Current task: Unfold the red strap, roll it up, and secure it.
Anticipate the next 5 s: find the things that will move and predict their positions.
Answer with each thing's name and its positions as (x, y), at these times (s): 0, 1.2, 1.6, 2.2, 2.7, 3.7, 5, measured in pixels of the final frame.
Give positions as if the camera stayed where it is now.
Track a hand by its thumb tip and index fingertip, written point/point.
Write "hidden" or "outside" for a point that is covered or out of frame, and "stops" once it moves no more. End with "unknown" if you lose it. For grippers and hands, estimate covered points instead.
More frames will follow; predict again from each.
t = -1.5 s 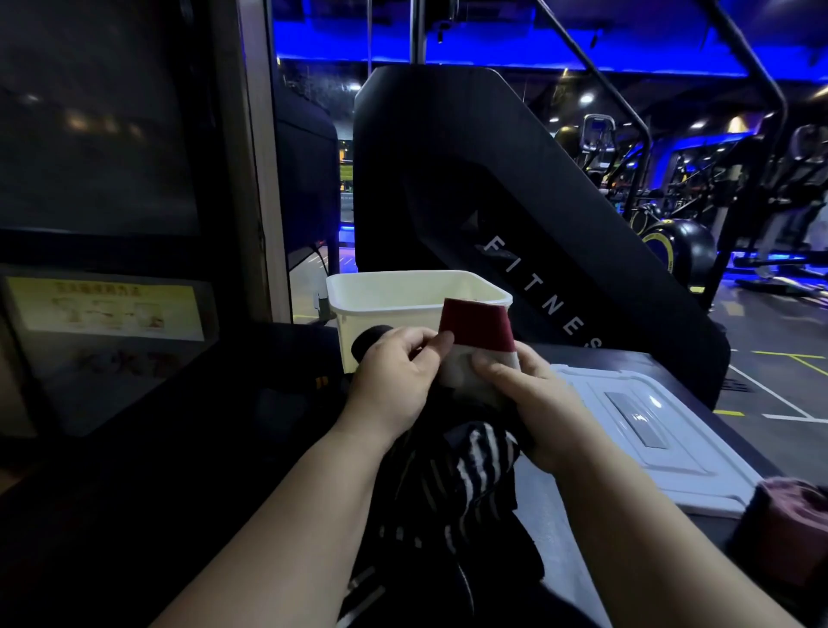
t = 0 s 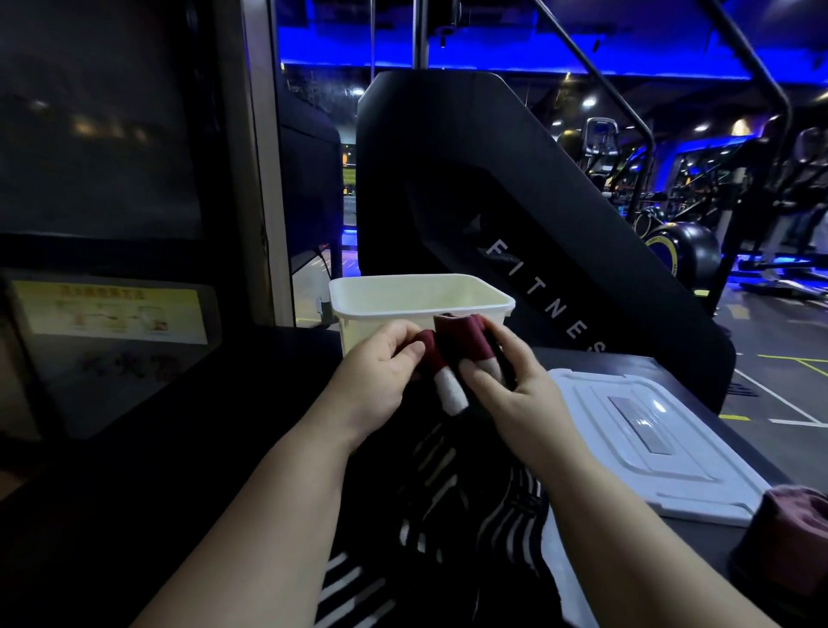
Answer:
red and grey wrist strap: (458, 356) (534, 338) (496, 329) (532, 371) (545, 482) (465, 439) (557, 586)
black wraps with white stripes: (446, 518) (446, 518) (446, 518) (446, 518) (392, 547) (297, 517) (322, 527)
black strap with orange marks: hidden (427, 385) (326, 395) stops
left hand: (424, 340)/(437, 352) (436, 376)/(430, 384) (466, 335)/(456, 328) (487, 390)/(452, 403) (474, 563)/(410, 484) (354, 510)/(330, 439) (573, 583)/(511, 551)
right hand: (458, 361)/(468, 314) (538, 332)/(558, 311) (490, 334)/(518, 305) (504, 396)/(538, 362) (525, 504)/(553, 500) (448, 440)/(469, 425) (595, 622)/(604, 582)

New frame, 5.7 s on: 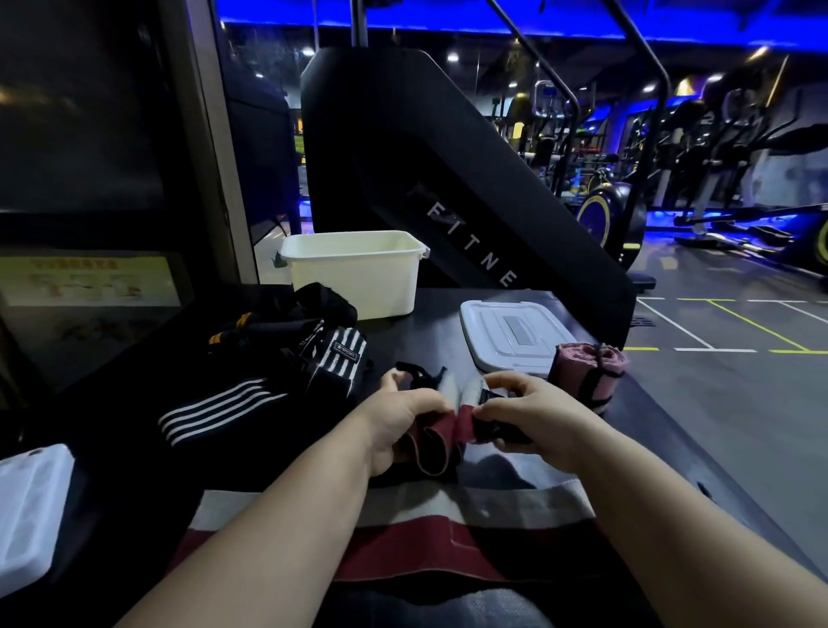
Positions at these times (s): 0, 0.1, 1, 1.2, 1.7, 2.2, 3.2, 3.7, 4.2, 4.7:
red and grey wrist strap: (446, 421) (450, 423) (548, 448) (540, 454) (513, 457) (481, 452) (424, 451) (414, 451) (396, 463) (390, 465)
left hand: (449, 404)/(422, 377) (448, 410)/(425, 385) (557, 444)/(507, 402) (522, 446)/(497, 397) (479, 445)/(483, 398) (452, 429)/(451, 391) (385, 441)/(380, 415) (384, 415)/(385, 399) (346, 426)/(293, 378) (327, 438)/(324, 381)
right hand: (472, 415)/(470, 387) (491, 411)/(500, 379) (610, 441)/(619, 403) (607, 457)/(622, 426) (609, 452)/(606, 394) (508, 463)/(506, 444) (406, 457)/(416, 419) (409, 452)/(403, 405) (404, 456)/(395, 427) (400, 465)/(393, 430)

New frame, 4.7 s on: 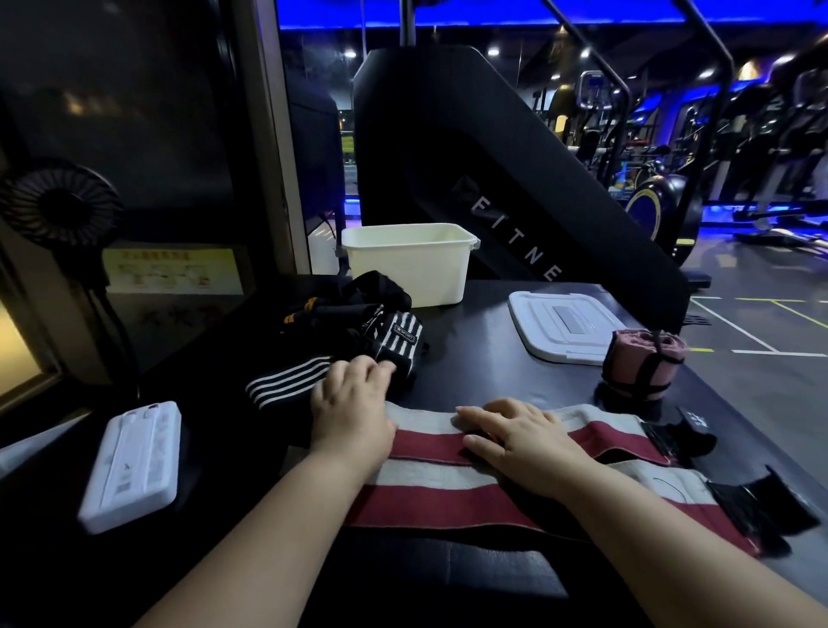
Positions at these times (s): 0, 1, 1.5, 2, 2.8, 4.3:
red and grey wrist strap: (453, 434) (484, 431) (505, 433) (514, 419) (516, 480) (500, 473)
left hand: (396, 406)/(393, 355) (450, 423)/(441, 419) (485, 411)/(465, 405) (473, 374)/(459, 393) (469, 428)/(447, 451) (665, 481)/(633, 464)
right hand: (463, 433)/(454, 404) (531, 435)/(526, 389) (579, 439)/(609, 427) (586, 389)/(608, 397) (602, 450)/(623, 458) (711, 483)/(718, 458)

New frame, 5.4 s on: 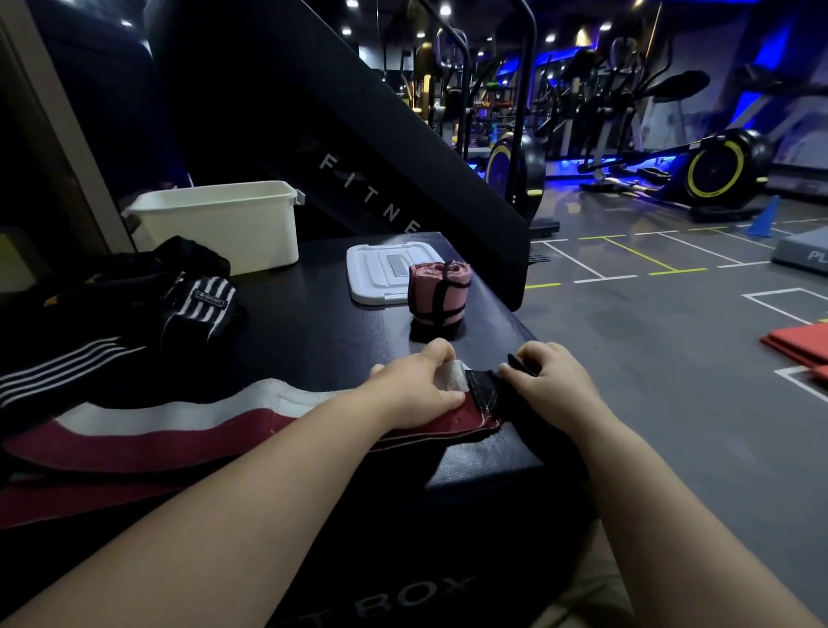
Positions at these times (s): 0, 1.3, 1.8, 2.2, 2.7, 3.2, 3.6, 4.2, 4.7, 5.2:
red and grey wrist strap: (291, 417) (288, 423) (284, 422) (334, 423) (309, 432) (299, 431) (289, 433) (289, 434) (296, 433) (283, 437)
left hand: (463, 385)/(451, 360) (411, 387)/(387, 383) (398, 390)/(377, 382) (336, 399)/(315, 394) (327, 395)/(318, 396) (289, 387)/(268, 402) (275, 397)/(231, 421) (267, 408)/(228, 414) (286, 406)/(242, 412) (219, 407)/(187, 427)
right hand: (498, 366)/(516, 374) (468, 389)/(468, 355) (416, 392)/(415, 380) (413, 391)/(400, 380) (353, 390)/(356, 380) (356, 396)/(366, 383) (353, 398)/(360, 392) (352, 398)/(371, 394) (327, 398)/(327, 385) (286, 426)/(308, 397)

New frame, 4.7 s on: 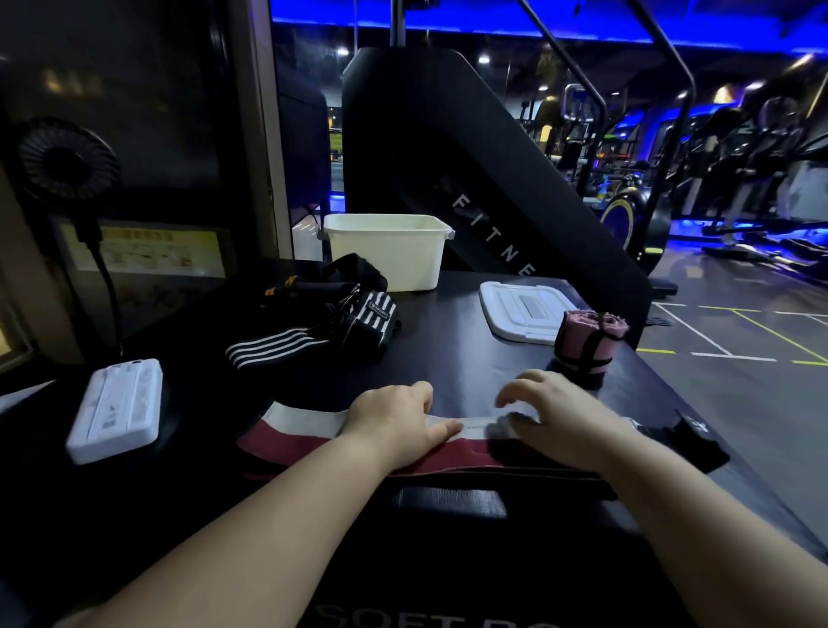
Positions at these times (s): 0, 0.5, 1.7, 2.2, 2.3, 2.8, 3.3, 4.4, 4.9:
red and grey wrist strap: (466, 443) (456, 444) (420, 446) (494, 439) (502, 436) (506, 391) (508, 406) (465, 386) (457, 378)
red and grey wrist strap: (459, 477) (459, 477) (419, 484) hidden hidden hidden (502, 437) (443, 404) (452, 395)
left hand: (462, 416)/(420, 413) (408, 404)/(381, 415) (403, 399)/(380, 415) (474, 447)/(459, 419) (481, 441)/(472, 413) (493, 376)/(491, 377) (478, 381)/(470, 359) (441, 357)/(452, 333) (456, 413)/(462, 385)
right hand: (498, 418)/(494, 406) (467, 434)/(472, 413) (417, 445)/(442, 415) (499, 428)/(523, 425) (510, 420)/(535, 419) (520, 374)/(531, 383) (495, 379)/(517, 389) (460, 343)/(478, 350) (475, 442)/(471, 396)

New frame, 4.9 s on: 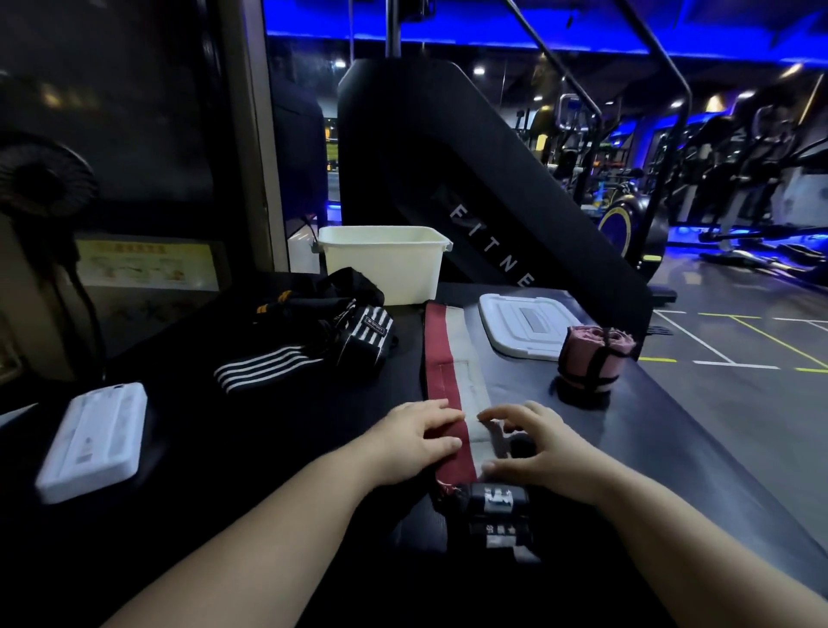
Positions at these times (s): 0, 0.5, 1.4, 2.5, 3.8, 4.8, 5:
red and grey wrist strap: (458, 401) (465, 415) (467, 416) (468, 413) (465, 409) stops
left hand: (457, 439)/(463, 408) (460, 484)/(480, 486) (496, 496)/(497, 501) (473, 481)/(470, 458) (483, 495)/(479, 496) (477, 502)/(477, 481) (475, 489)/(477, 480)
right hand: (478, 473)/(473, 421) (520, 517)/(503, 506) (513, 559)/(514, 478) (497, 513)/(504, 485) (485, 501)/(481, 482) (491, 501)/(469, 471) (486, 511)/(473, 470)

